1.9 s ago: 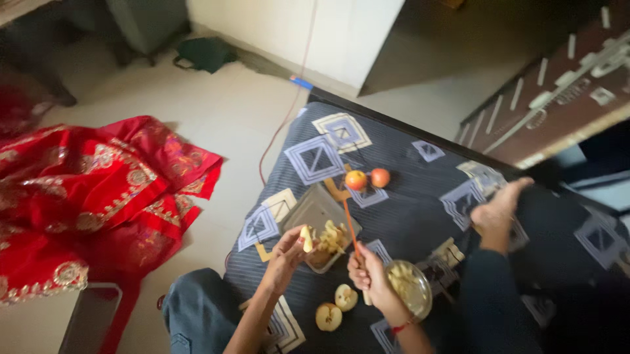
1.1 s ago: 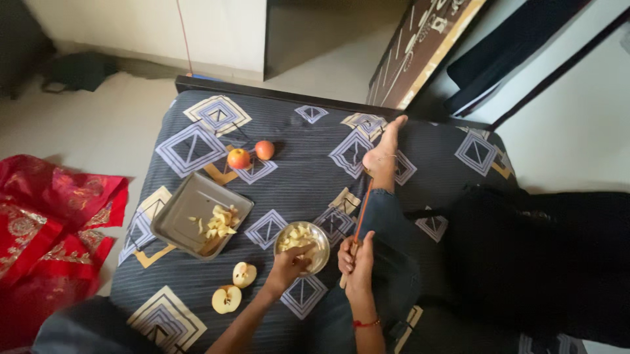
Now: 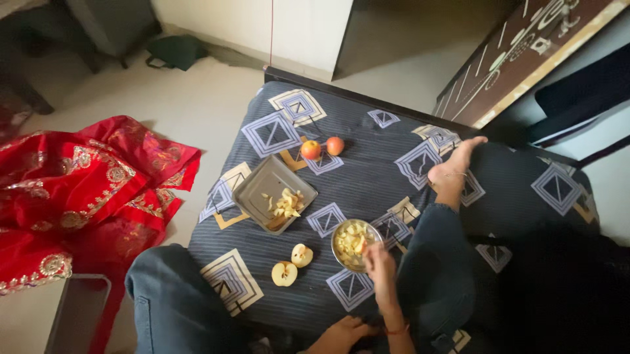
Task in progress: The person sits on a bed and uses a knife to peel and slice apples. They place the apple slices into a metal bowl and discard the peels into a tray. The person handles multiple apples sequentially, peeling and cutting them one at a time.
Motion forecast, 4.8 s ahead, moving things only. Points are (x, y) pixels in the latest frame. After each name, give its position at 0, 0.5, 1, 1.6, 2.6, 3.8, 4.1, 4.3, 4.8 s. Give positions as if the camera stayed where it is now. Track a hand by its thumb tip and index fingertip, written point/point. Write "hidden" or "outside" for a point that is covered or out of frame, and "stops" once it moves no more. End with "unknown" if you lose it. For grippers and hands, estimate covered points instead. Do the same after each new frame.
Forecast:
orange-bladed knife: (364, 241) (337, 251) (336, 250) (349, 241) (349, 244) (345, 242) (344, 243) (339, 249) (331, 259)
apple half: (302, 256) (300, 253) (304, 254) (317, 271) (312, 259) (314, 260) (312, 260) (315, 264) (320, 275)
left hand: (370, 353)/(378, 332) (297, 266)/(299, 244) (302, 266)/(306, 243) (316, 287)/(311, 259) (320, 279)/(308, 243) (319, 280)/(315, 246) (320, 280)/(312, 246) (323, 287)/(313, 247) (323, 299)/(321, 260)
right hand: (378, 245)/(367, 255) (324, 251)/(326, 249) (329, 248)/(328, 254) (353, 252)/(350, 254) (353, 257)/(351, 261) (349, 258)/(346, 259) (349, 260)/(347, 256) (337, 266)/(343, 258) (328, 293)/(336, 261)

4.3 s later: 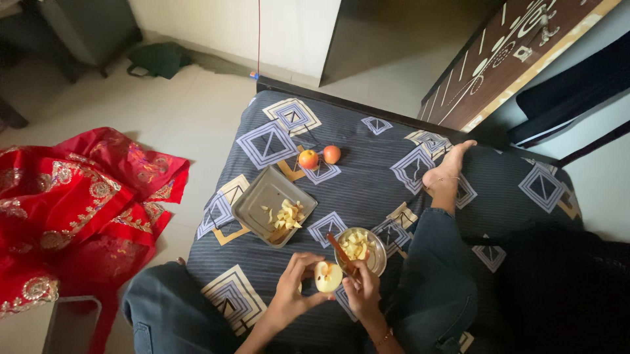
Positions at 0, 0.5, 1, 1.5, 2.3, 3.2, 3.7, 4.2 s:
orange-bladed knife: (345, 259) (340, 270) (338, 287) (337, 288) (328, 285) (292, 236) (289, 252) (294, 254)
apple half: (328, 277) (333, 288) (334, 297) (335, 299) (335, 290) (296, 241) (292, 237) (302, 240)
left hand: (335, 299)/(323, 259) (336, 312)/(332, 272) (326, 315)/(337, 281) (325, 314)/(340, 281) (329, 308)/(336, 273) (296, 258)/(299, 232) (298, 259)/(297, 232) (306, 263)/(300, 233)
right hand: (344, 276)/(348, 268) (340, 305)/(344, 272) (333, 324)/(344, 280) (339, 326)/(344, 280) (339, 305)/(337, 284) (299, 256)/(302, 246) (301, 256)/(304, 258) (309, 258)/(311, 265)

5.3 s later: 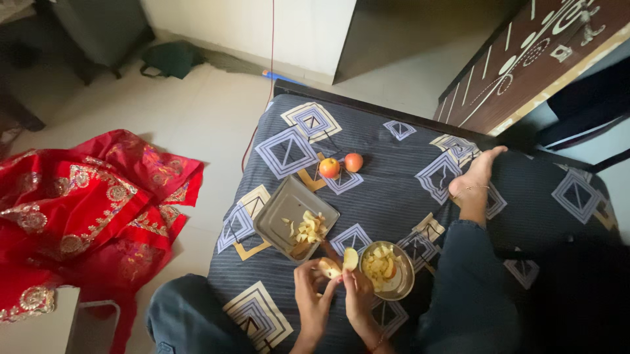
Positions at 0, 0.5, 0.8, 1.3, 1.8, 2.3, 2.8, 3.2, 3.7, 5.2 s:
orange-bladed knife: (336, 259) (346, 254) (353, 269) (354, 275) (345, 278) (355, 263) (430, 273) (450, 287) (438, 302) (406, 287)
apple wedge: (350, 259) (348, 262) (342, 267) (341, 275) (329, 268) (326, 273) (330, 268) (368, 264) (366, 262) (324, 249)
left hand: (340, 278)/(320, 262) (328, 277)/(314, 259) (333, 275)/(332, 263) (336, 287)/(342, 273) (320, 273)/(334, 269) (318, 275)/(334, 272) (318, 271)/(324, 271) (356, 265)/(366, 264) (354, 266)/(364, 264) (313, 254)/(320, 246)
right hand: (347, 269)/(342, 277) (354, 268)/(349, 284) (358, 270)/(358, 293) (358, 277)/(357, 302) (362, 280)/(354, 312) (343, 283)/(336, 273) (432, 300)/(445, 296) (459, 305)/(467, 308) (449, 324)/(459, 331) (420, 293)/(431, 301)

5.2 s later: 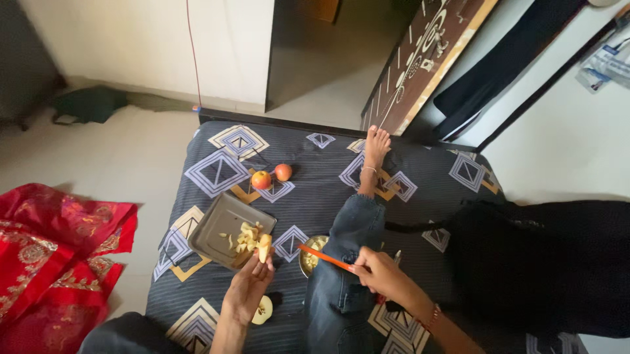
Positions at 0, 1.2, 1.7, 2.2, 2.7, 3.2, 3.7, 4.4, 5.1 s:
orange-bladed knife: (339, 265) (315, 250) (341, 256) (328, 257) (328, 258) (339, 256) (329, 244) (282, 233) (265, 235)
apple wedge: (264, 248) (292, 257) (299, 262) (307, 273) (314, 277) (317, 274) (305, 271) (267, 256) (268, 250)
left hand: (253, 254)/(261, 247) (281, 268)/(286, 264) (286, 270)/(294, 269) (283, 281)/(297, 279) (292, 283)/(304, 282) (303, 288)/(302, 276) (294, 285)/(293, 272) (255, 259)/(257, 249) (252, 254)/(253, 243)
right hand: (351, 266)/(360, 271) (298, 275)/(300, 271) (305, 283)/(313, 276) (311, 284)/(311, 259) (316, 283)/(311, 257) (318, 279)/(321, 257) (303, 277)/(307, 257) (285, 247)/(289, 245) (270, 261)/(267, 254)

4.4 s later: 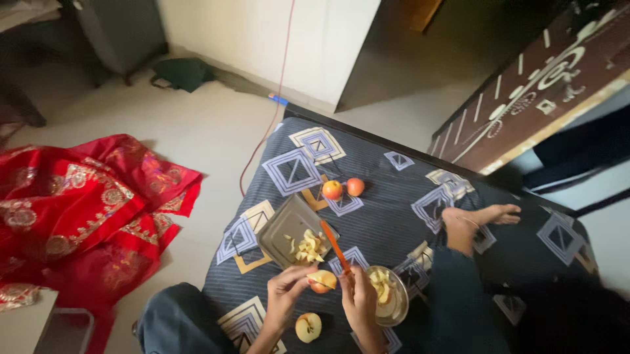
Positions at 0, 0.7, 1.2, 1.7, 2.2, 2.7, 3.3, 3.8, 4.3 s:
orange-bladed knife: (341, 258) (322, 254) (331, 249) (328, 238) (325, 238) (323, 244) (319, 238) (324, 250) (308, 237)
apple wedge: (322, 279) (324, 273) (333, 258) (326, 247) (323, 248) (318, 247) (296, 235) (304, 244) (307, 250)
left hand: (309, 280)/(313, 269) (309, 275)/(312, 264) (317, 259)/(320, 249) (309, 249)/(311, 240) (306, 249)/(307, 241) (305, 249)/(305, 240) (292, 244)/(290, 234) (298, 249)/(300, 240) (301, 249)/(307, 246)
right hand: (342, 274)/(345, 272) (323, 286)/(318, 273) (334, 268)/(325, 263) (329, 255)/(322, 259) (326, 253)/(317, 260) (324, 248)/(313, 256) (326, 245)/(324, 270) (328, 244)/(317, 261) (305, 250)/(316, 251)

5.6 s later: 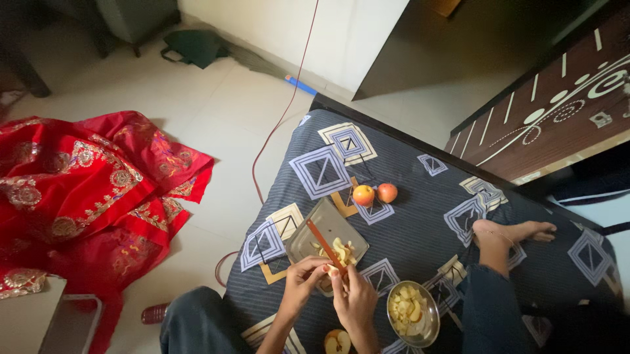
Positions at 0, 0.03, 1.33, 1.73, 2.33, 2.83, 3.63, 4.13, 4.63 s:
orange-bladed knife: (333, 258) (333, 258) (335, 255) (335, 253) (343, 255) (411, 295) outside (432, 323) (419, 327)
apple wedge: (332, 269) (332, 270) (321, 270) (316, 264) (313, 264) (342, 290) outside (411, 348) (405, 346)
left hand: (325, 267)/(331, 264) (325, 267)/(332, 264) (314, 265)/(320, 265) (309, 261)/(318, 259) (307, 259)/(316, 257) (341, 293)/(344, 287) (404, 353)/outside outside/(412, 336) outside/(414, 347)
right hand: (335, 271)/(340, 273) (335, 271)/(340, 273) (342, 273)/(336, 283) (344, 261)/(343, 272) (359, 264)/(348, 284) (434, 316)/(410, 326) outside (424, 344)/(423, 345) (412, 350)/(410, 348)

